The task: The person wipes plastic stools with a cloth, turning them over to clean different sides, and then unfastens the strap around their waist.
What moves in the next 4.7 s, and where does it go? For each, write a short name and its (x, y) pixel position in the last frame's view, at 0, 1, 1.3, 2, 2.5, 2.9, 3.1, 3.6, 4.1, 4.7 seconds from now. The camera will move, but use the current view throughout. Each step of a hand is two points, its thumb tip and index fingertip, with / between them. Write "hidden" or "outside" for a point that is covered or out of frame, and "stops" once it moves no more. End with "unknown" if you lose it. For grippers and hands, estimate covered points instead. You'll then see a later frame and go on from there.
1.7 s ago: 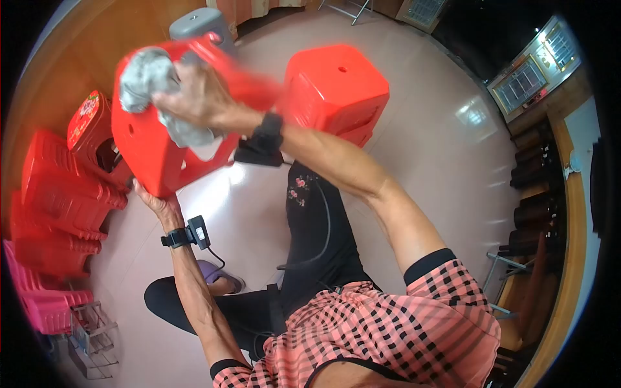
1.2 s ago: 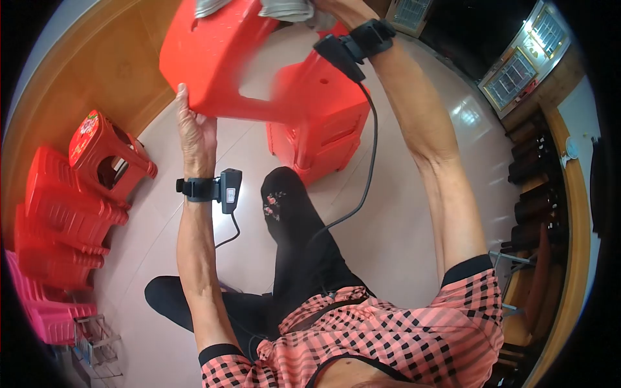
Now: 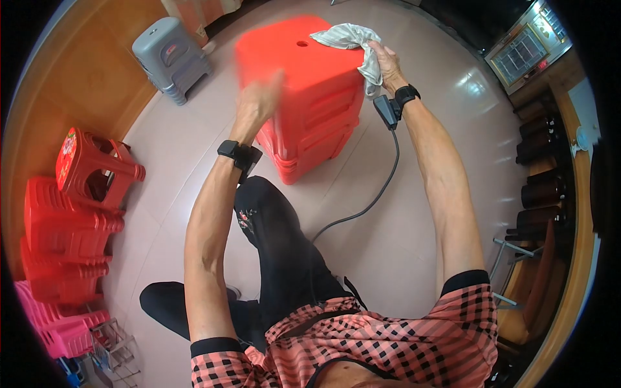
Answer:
light grey cloth: (355, 46) (202, 149) (225, 149) (216, 146) (219, 116) (199, 132) (190, 129) (174, 122) (165, 125) (169, 126)
plain red plastic stool: (303, 82) (315, 44) stops
low blue-grey plastic stool: hidden (255, 203) (255, 203) (255, 203) (298, 235) (302, 236) (281, 230) (268, 225) (257, 211) (254, 231)
left hand: (279, 73)/(264, 95) (198, 169)/(205, 174) (184, 154)/(194, 155) (212, 169)/(219, 173) (322, 249)/(321, 250) (322, 230)/(326, 231) (302, 223)/(307, 224) (287, 223)/(288, 223) (266, 215)/(269, 212) (117, 140)/(121, 140)
right hand: (368, 40)/(365, 41) (194, 126)/(188, 138) (216, 132)/(212, 140) (204, 127)/(203, 133) (211, 89)/(202, 100) (189, 116)/(189, 129) (181, 114)/(179, 122) (167, 106)/(164, 113) (156, 110)/(154, 118) (163, 115)/(164, 122)

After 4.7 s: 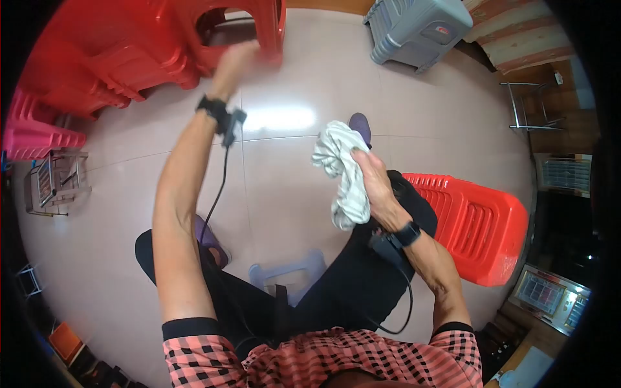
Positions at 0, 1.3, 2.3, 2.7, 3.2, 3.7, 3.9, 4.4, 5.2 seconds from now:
light grey cloth: (344, 173) (351, 176) (350, 202) (395, 283) hidden (112, 291) (100, 285) (111, 355) (338, 253)
red floral stool: (238, 24) (249, 111) (238, 125) (192, 145) hidden (74, 290) (80, 289) (93, 283) (95, 312)
red floral stool: hidden hidden hidden hidden (239, 122) (239, 122) (239, 122) (239, 122) (220, 138)
left hand: (250, 48)/(252, 48) (251, 211)/(258, 204) (145, 104)/(172, 113) (18, 206)/(57, 162) unknown
right hand: (355, 151)/(342, 149) (368, 146)/(345, 147) (369, 170)/(348, 163) (445, 250)/(413, 212) unknown

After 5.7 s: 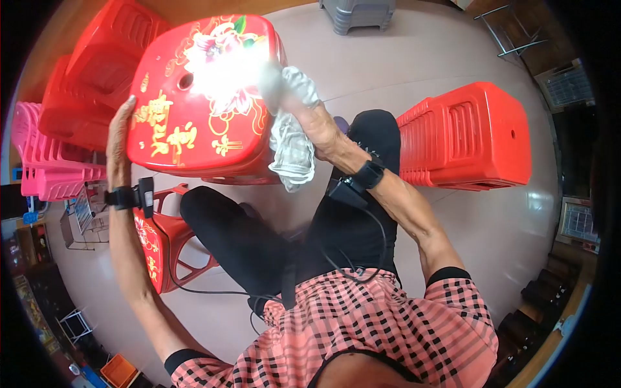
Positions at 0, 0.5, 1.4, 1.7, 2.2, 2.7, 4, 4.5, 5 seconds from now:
light grey cloth: (291, 128) (338, 281) (379, 70) (370, 88) (374, 101) (358, 139) (248, 118) (186, 99) (190, 179)
red floral stool: (204, 95) (105, 151) (314, 6) (328, 33) (344, 53) (339, 63) stops
red floral stool: hidden hidden (233, 119) (233, 119) (233, 119) (230, 114) (225, 117) (224, 119) (220, 115)
right hand: (284, 95)/(276, 89) (424, 187)/(298, 111) (389, 41)/(374, 37) (380, 56)/(366, 66) (387, 75)/(378, 90) (362, 114)/(359, 109) (246, 113)/(239, 100) (173, 100)/(176, 89) (209, 179)/(192, 175)

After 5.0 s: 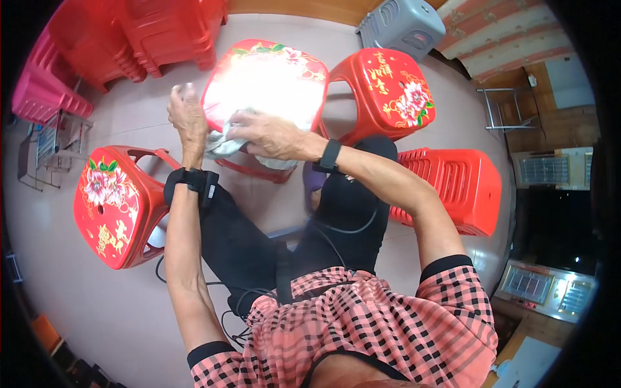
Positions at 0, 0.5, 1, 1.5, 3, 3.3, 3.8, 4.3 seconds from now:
light grey cloth: (226, 139) (304, 53) (331, 85) (292, 163) (311, 112) (312, 107) (305, 142) (278, 169)
left hand: (193, 87)/(182, 89) (274, 107)/(257, 82) (275, 106)/(261, 82) (268, 111)/(258, 83) (269, 104)/(263, 83) (269, 103)/(264, 83) (268, 102)/(260, 83) (263, 107)/(257, 82)
right hand: (248, 147)/(233, 135) (321, 53)/(318, 52) (338, 80)/(335, 85) (304, 147)/(302, 145) (309, 112)/(317, 105) (319, 106)/(318, 98) (307, 147)/(308, 143) (288, 170)/(286, 173)

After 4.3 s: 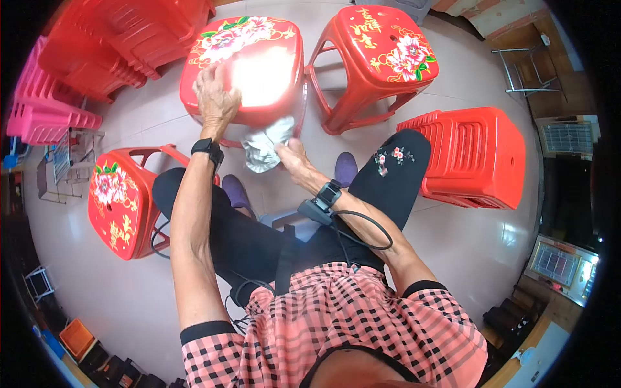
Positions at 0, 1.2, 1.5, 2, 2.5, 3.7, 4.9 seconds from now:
light grey cloth: (267, 145) (215, 125) (189, 135) (216, 87) (206, 123) (209, 95) (226, 129)
red floral stool: (243, 70) (262, 73) (257, 72) (263, 75) (253, 77) (244, 83) (246, 84)
left hand: (235, 85)/(224, 63) (192, 125)/(188, 120) (172, 135)/(168, 134) (226, 97)/(215, 92) (216, 120)/(212, 119) (213, 104)/(208, 101) (232, 129)/(230, 129)
right hand: (277, 146)/(277, 149) (252, 85)/(256, 81) (267, 73)/(272, 74) (282, 76)/(286, 77) (275, 74)/(280, 73) stops

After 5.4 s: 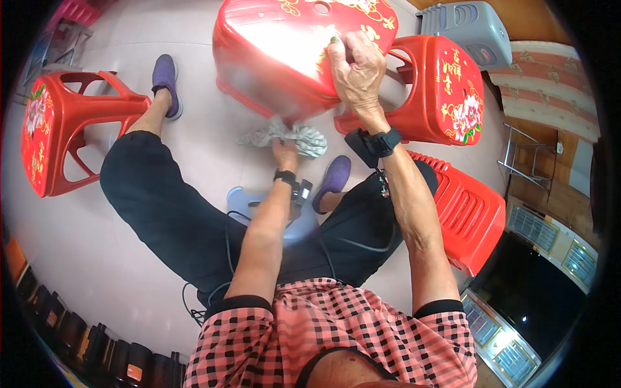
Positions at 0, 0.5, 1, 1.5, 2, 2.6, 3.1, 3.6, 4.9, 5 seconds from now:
light grey cloth: (289, 138) (212, 97) (326, 143) (352, 133) (344, 141) (352, 127) (340, 94) (308, 122) (337, 96) (343, 48)
red floral stool: (303, 41) (302, 51) (317, 38) (352, 30) (339, 32) (282, 73) (267, 73) (268, 68) (257, 88) (256, 93)
left hand: (289, 137)/(284, 136) (234, 92)/(233, 90) (326, 141)/(319, 137) (344, 139)/(355, 116) (368, 86)/(390, 49) (298, 146)/(303, 101) (297, 110)/(303, 70) (274, 118)/(290, 81) (280, 159)/(288, 120) (278, 163)/(288, 123)
right hand: (334, 42)/(339, 48) (332, 40)/(337, 45) (333, 38)/(338, 42) (353, 134)/(353, 103) (374, 120)/(363, 115) (381, 111)/(371, 104) (349, 89)/(355, 82) (313, 114)/(303, 115) (344, 94)/(344, 87) (350, 55)/(345, 54)

